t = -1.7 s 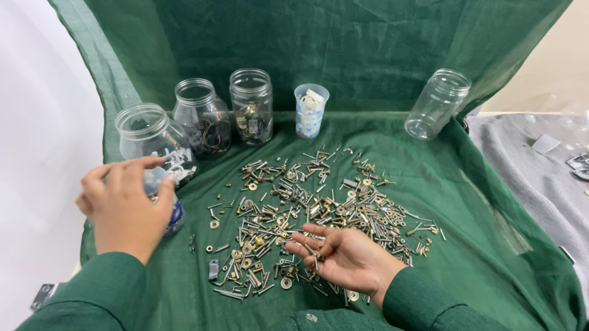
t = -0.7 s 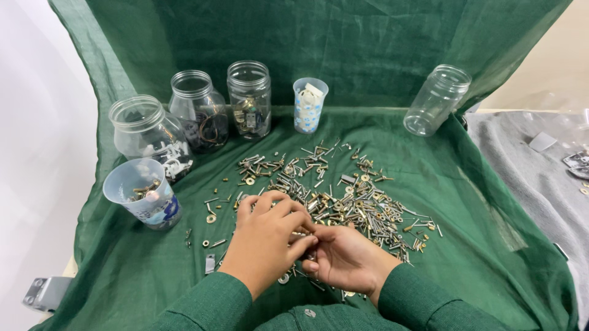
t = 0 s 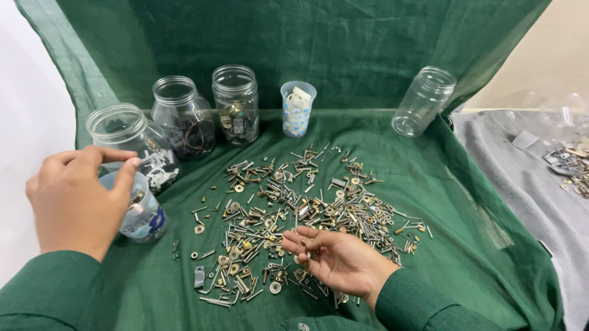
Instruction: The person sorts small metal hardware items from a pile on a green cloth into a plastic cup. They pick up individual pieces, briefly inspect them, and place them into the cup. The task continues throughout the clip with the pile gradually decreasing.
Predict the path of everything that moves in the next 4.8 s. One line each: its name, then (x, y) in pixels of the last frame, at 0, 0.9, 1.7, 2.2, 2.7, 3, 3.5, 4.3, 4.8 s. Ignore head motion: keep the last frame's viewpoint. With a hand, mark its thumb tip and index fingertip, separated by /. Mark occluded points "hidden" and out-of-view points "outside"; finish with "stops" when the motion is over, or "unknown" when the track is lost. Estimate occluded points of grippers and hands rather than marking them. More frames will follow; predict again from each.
left hand: (134, 167)/(124, 169) (294, 251)/(300, 233) (176, 188)/(173, 179) (142, 185)/(131, 176) (287, 247)/(291, 224) (301, 263)/(307, 242) (279, 259)/(279, 247) (118, 185)/(115, 181) (207, 202)/(210, 199)
right hand: (309, 246)/(293, 227) (298, 238)/(285, 235) (317, 256)/(299, 226) (310, 252)/(305, 230) (323, 207)/(306, 219) (331, 204)/(305, 216) (313, 215)/(288, 223) (282, 252)/(266, 258) (292, 213)/(293, 216)

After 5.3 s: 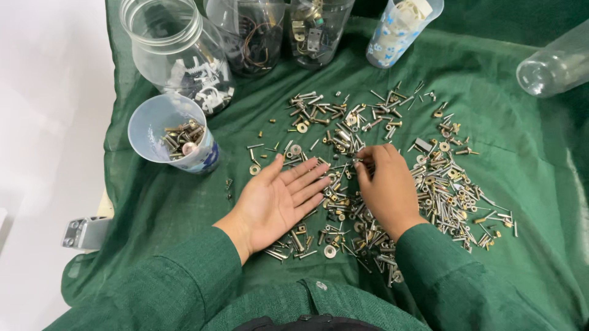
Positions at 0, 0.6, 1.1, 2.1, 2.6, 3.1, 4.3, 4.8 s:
handful of silver and brass bolts: hidden (280, 182) (278, 184) (271, 177) (270, 179) (258, 183) (238, 216) (232, 221)
left hand: (279, 154)/(318, 161) (259, 147)/(287, 140) (265, 149)/(291, 142) (259, 147)/(291, 139) (258, 150)/(289, 140) (242, 155)/(273, 144) (216, 193)/(244, 177) (211, 200)/(236, 183)
right hand: (356, 161)/(361, 153) (326, 167)/(330, 159) (315, 161)/(319, 156) (321, 152)/(324, 150) (310, 166)/(314, 160) (315, 177)/(322, 173) (280, 181)/(281, 170) (308, 157)/(314, 153)

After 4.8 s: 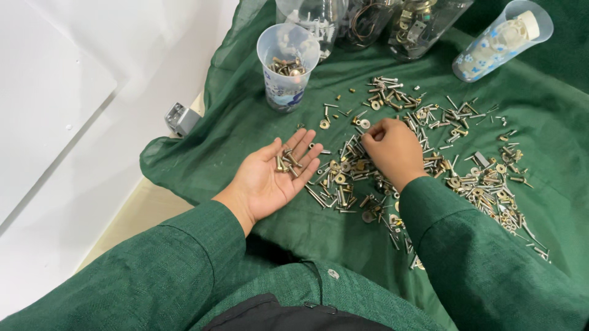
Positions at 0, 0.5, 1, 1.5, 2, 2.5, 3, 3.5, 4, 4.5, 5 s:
handful of silver and brass bolts: (288, 163) (282, 163) (271, 164) (272, 168) (277, 170) (280, 170) (282, 172) (277, 179) (285, 181) (287, 180) (294, 184)
left hand: (279, 137)/(306, 131) (268, 138)/(298, 130) (254, 140)/(285, 131) (256, 144)/(286, 137) (261, 146)/(292, 140) (268, 146)/(298, 141) (270, 146)/(302, 142) (268, 148)/(284, 149) (281, 156)/(299, 152) (282, 155)/(311, 154) (286, 157)/(315, 155)
right hand: (368, 138)/(373, 138) (334, 138)/(332, 137) (350, 124)/(360, 120) (354, 140)/(354, 137) (350, 145)/(357, 145) (346, 150)/(360, 155) (325, 151)/(324, 152) (372, 170)/(373, 167) (364, 171)/(370, 172) (361, 186)/(361, 175) (352, 163)/(347, 157)

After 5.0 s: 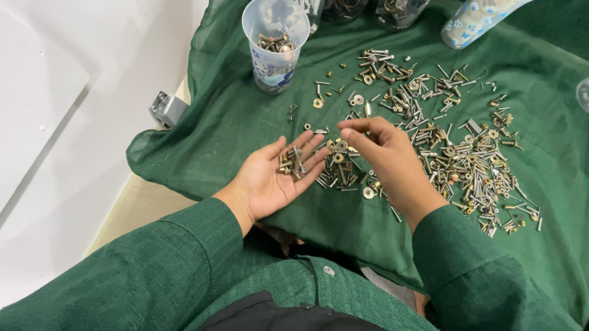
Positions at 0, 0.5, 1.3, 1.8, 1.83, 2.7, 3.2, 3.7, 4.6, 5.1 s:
left hand: (282, 136)/(312, 132) (283, 137)/(312, 133) (289, 138)/(320, 136) (286, 140)/(316, 136) (286, 140)/(316, 136) (280, 139)/(308, 132) (278, 139)/(306, 132) (273, 137)/(300, 129) (268, 132)/(310, 141) (269, 133)/(313, 143)
right hand: (350, 137)/(344, 131) (360, 151)/(361, 146) (359, 138)/(365, 138) (355, 157)/(357, 153) (355, 159)/(358, 155) (345, 187)/(354, 186) (341, 161)/(346, 158) (326, 184)/(332, 182) (342, 169)/(345, 167) (335, 178)/(327, 157)

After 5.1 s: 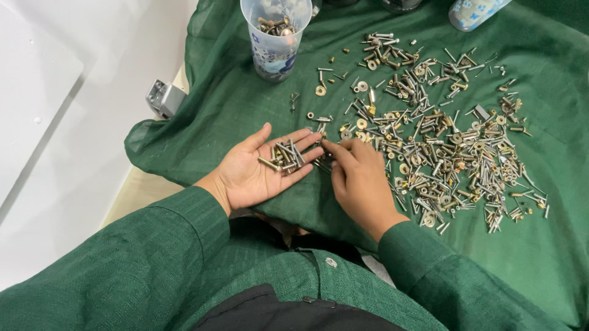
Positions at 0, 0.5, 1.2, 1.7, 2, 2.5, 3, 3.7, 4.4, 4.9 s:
right hand: (336, 165)/(326, 144) (372, 151)/(363, 142) (355, 142)/(359, 139) (349, 128)/(349, 119) (358, 126)/(361, 120) (298, 166)/(298, 150) (356, 121)/(358, 118) (300, 157)/(304, 148) (358, 117)/(363, 116) (289, 159)/(296, 153)

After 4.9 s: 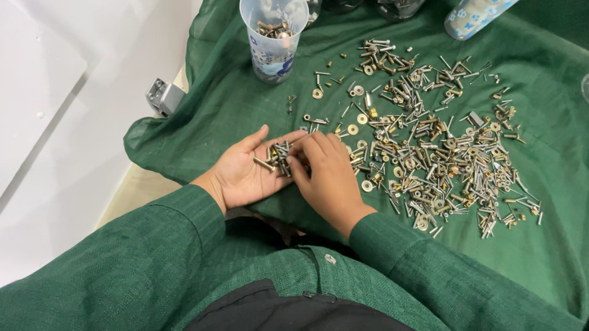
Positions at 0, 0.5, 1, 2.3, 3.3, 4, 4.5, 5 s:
handful of silver and brass bolts: (277, 158) (307, 134) hidden (381, 167) (378, 179) (365, 180) (360, 186) (356, 187)
left hand: (267, 123)/(307, 132) (302, 103)/(327, 103) (462, 163)/(477, 153) (401, 140)/(401, 130) (265, 32)/(258, 25) (376, 173)/(375, 151) (368, 171)/(361, 164) (345, 168)/(356, 159)
right hand: (289, 160)/(296, 154) (368, 117)/(343, 119) (420, 124)/(404, 119) (390, 142)/(376, 134) (390, 156)/(375, 143) (374, 141)/(365, 146) (373, 148)/(352, 155) (363, 150)/(342, 155)

